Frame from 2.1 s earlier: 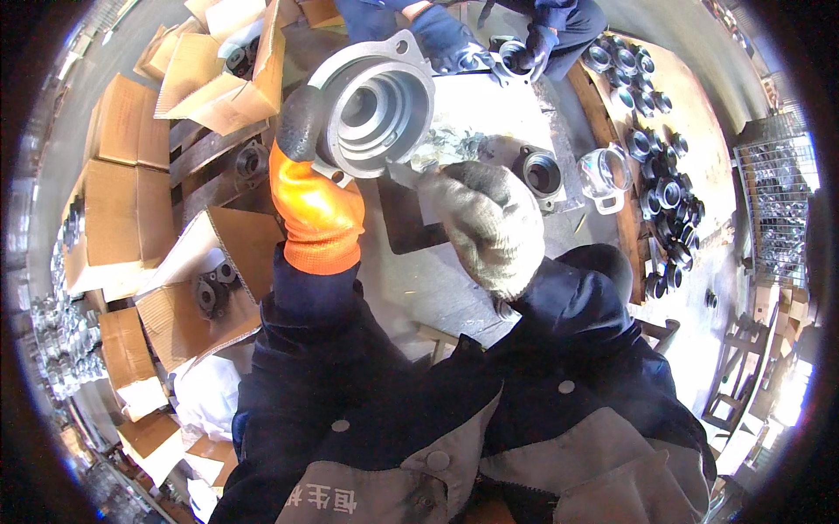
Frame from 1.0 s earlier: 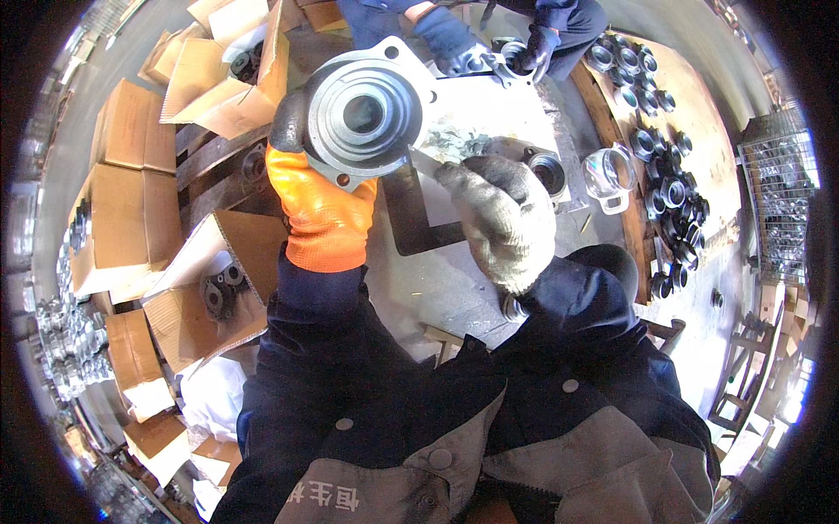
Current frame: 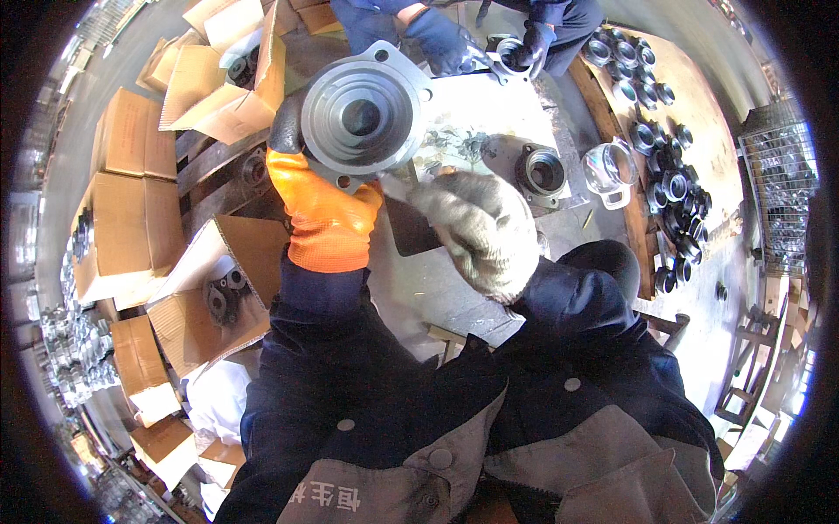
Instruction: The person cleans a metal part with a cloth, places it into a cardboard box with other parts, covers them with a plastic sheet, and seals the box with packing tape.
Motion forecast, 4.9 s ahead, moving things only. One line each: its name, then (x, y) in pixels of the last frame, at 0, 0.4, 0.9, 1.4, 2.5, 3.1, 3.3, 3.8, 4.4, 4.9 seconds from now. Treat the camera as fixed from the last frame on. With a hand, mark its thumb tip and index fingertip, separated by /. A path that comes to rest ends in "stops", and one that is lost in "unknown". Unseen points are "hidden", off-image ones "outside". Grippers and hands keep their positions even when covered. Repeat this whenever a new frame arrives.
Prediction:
round flanged metal housing: (363, 115) (372, 115) (383, 118) (384, 119) (386, 125) (379, 119) (382, 118) (379, 115) (393, 121) (401, 117)
flat metal scraper blade: (399, 191) (401, 208) (421, 154) (438, 144) (398, 228) (404, 211) (392, 202) (372, 245) (492, 142) (393, 250)
left hand: (291, 108)/(328, 90) (297, 102)/(346, 91) (309, 104)/(352, 91) (312, 108)/(353, 97) (352, 120)/(368, 105) (321, 116)/(366, 101) (322, 119)/(365, 101) (321, 116)/(344, 102) (336, 102)/(372, 85) (355, 111)/(377, 102)
right hand: (439, 228)/(416, 205) (428, 222)/(427, 210) (441, 185)/(445, 177) (460, 174)/(462, 171) (436, 233)/(429, 210) (429, 222)/(427, 200) (411, 222)/(410, 192) (402, 256)/(393, 230) (500, 163)/(504, 114) (421, 265)/(416, 236)

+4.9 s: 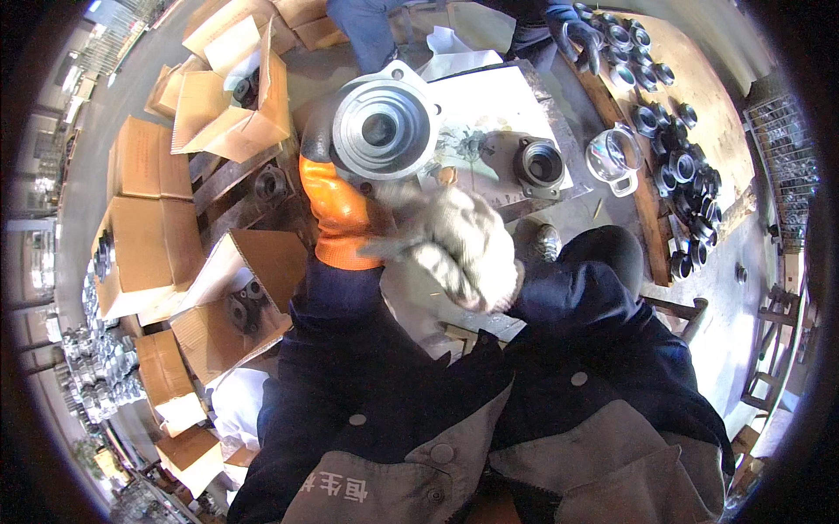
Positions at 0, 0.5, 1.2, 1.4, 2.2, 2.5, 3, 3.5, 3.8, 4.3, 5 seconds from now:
round flanged metal housing: (383, 126) (376, 127) (389, 131) (387, 132) (382, 133) (387, 137) (417, 152) (411, 147) (409, 147) (397, 146) (398, 144)
flat metal scraper blade: (384, 248) (402, 266) (402, 250) (398, 266) (479, 137) (506, 145) (502, 133) (458, 168) (436, 178) (441, 165) (435, 168)
left hand: (339, 125)/(360, 114) (327, 122)/(369, 112) (327, 117)/(356, 99) (324, 121)/(351, 109) (316, 123)/(352, 101) (323, 123)/(353, 104) (361, 126)/(384, 115) (372, 154)/(370, 133) (364, 139)/(368, 121) (332, 126)/(371, 112) (335, 119)/(369, 109)
right hand: (410, 260)/(406, 234) (429, 267)/(428, 242) (425, 261)/(421, 235) (426, 272)/(417, 244) (493, 160)/(485, 148) (512, 136)/(503, 133) (509, 122)/(498, 119) (480, 179)/(473, 170) (459, 195)/(461, 187) (459, 197)/(458, 188) (453, 199)/(449, 192)

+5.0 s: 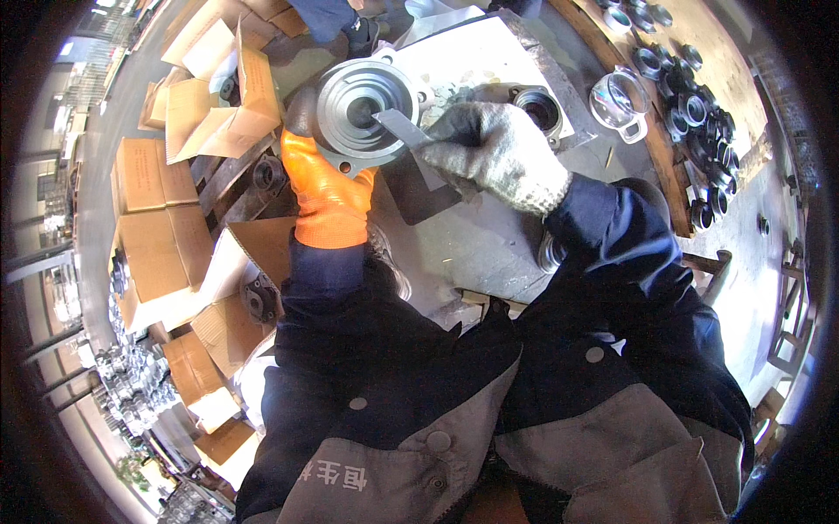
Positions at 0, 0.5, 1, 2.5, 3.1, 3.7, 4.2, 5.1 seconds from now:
round flanged metal housing: (366, 111) (365, 111) (364, 109) (360, 109) (335, 104) (337, 108) (347, 105) (528, 121)
flat metal scraper blade: (404, 128) (408, 123) (400, 128) (409, 186) (423, 213) (417, 221) (426, 208) hidden
left hand: (295, 100)/(331, 82) (292, 101)/(331, 82) (292, 99)/(330, 84) (296, 109)/(330, 98) (264, 105)/(297, 83) (281, 105)/(312, 85) (285, 96)/(318, 76) (468, 62)/(514, 65)
right hand: (426, 158)/(424, 151) (429, 156)/(435, 142) (423, 158)/(429, 140) (442, 177)/(434, 158) (448, 215)/(432, 191) (443, 216)/(430, 202) (457, 202)/(444, 186) (608, 83)/(579, 64)

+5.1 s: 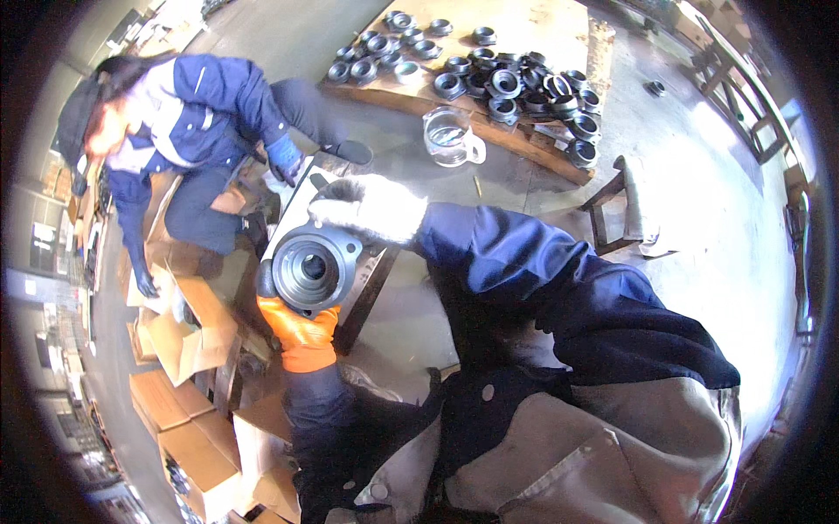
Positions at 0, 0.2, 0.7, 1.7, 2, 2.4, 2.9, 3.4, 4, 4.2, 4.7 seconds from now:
round flanged metal housing: (313, 267) (359, 228) (450, 120) (454, 74) (457, 68) (463, 74) stops
flat metal scraper blade: hidden hidden hidden (571, 89) (571, 88) (559, 87) (489, 127) hidden hidden hidden hidden
left hand: (265, 262)/(290, 239) (305, 214)/(338, 200) (421, 110)/(449, 117) (436, 67)/(447, 70) (448, 69)/(455, 69) (470, 81)/(480, 84) (307, 226)/(322, 218) (395, 304)/(405, 294) (400, 341)/(408, 346) (396, 344)/(404, 351) (385, 332)/(397, 342)
right hand: (316, 218)/(318, 204) (378, 165)/(377, 152) (497, 121)/(494, 98) (582, 95)/(566, 99) (580, 94)/(565, 97) (569, 95)/(554, 101) (498, 159)/(478, 150) (528, 80)/(513, 74) (481, 49)/(487, 49) (476, 52)/(482, 55) (483, 59)/(488, 59)

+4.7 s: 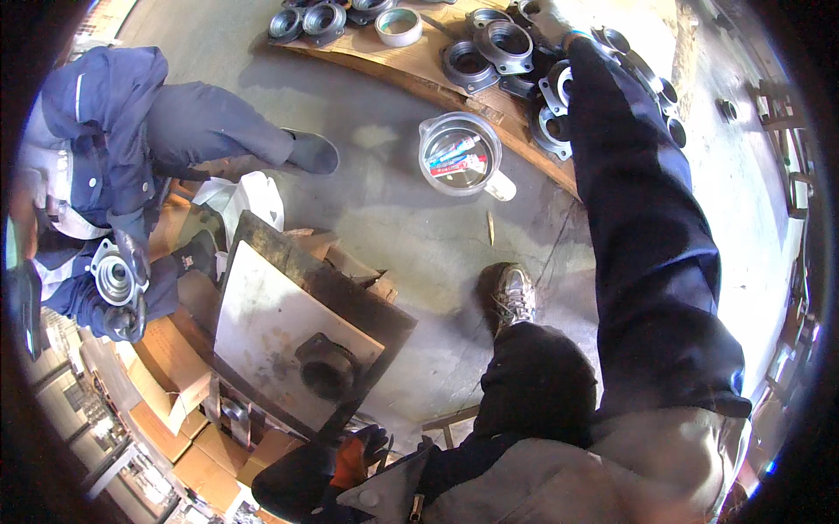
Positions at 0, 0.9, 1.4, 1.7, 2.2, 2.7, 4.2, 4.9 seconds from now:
flat metal scraper blade: hidden hidden (287, 493) (282, 436) (279, 422) (273, 439) (218, 477) (208, 449)
round flanged metal housing: hidden hidden hidden hidden hidden (287, 460) (245, 501) (258, 498)
left hand: (363, 431)/(375, 428) (384, 495)/(381, 476) (258, 521)/(252, 513) (253, 464)/(252, 465) (288, 465)/(289, 465) (313, 451)/(304, 443) (231, 514)/(196, 501) outside/(229, 512)
right hand: (535, 24)/(543, 24) outside (308, 500)/(276, 495) (302, 446)/(263, 430) (291, 433)/(258, 411) (287, 447)/(258, 426) (236, 481)/(218, 477) (224, 461)/(212, 445)

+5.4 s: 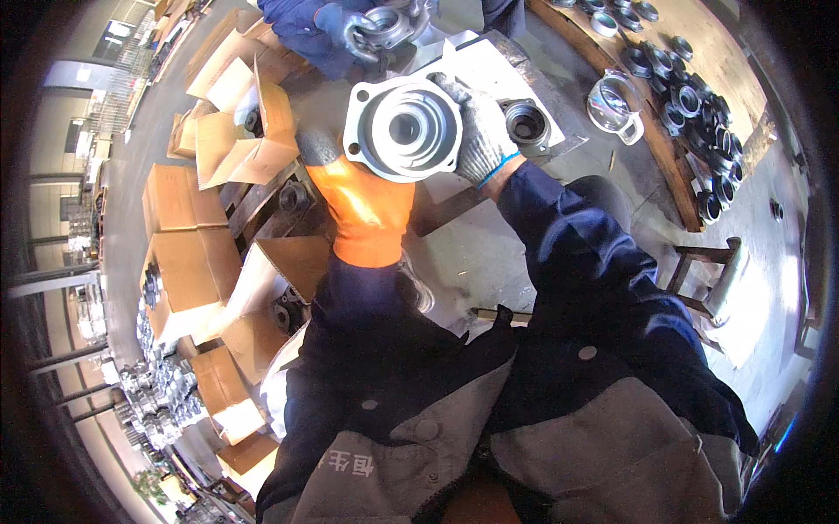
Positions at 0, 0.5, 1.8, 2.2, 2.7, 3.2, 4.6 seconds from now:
flat metal scraper blade: (446, 55) hidden (252, 429) (255, 283) hidden hidden hidden
round flanged metal housing: (405, 128) (408, 133) (335, 471) (363, 515) (411, 466) (398, 452) (399, 444)
left hand: (308, 127)/(363, 87) (311, 122)/(362, 89) (345, 513)/(315, 493) outside/(355, 521) (405, 471)/(403, 467) (409, 456)/(400, 451) (408, 443)/(391, 436)
right hand: (442, 79)/(425, 78) (452, 87)/(441, 88) (273, 429)/(278, 429) (287, 295)/(283, 282) (375, 177)/(372, 172) (417, 163)/(414, 163) (411, 178)/(410, 179)

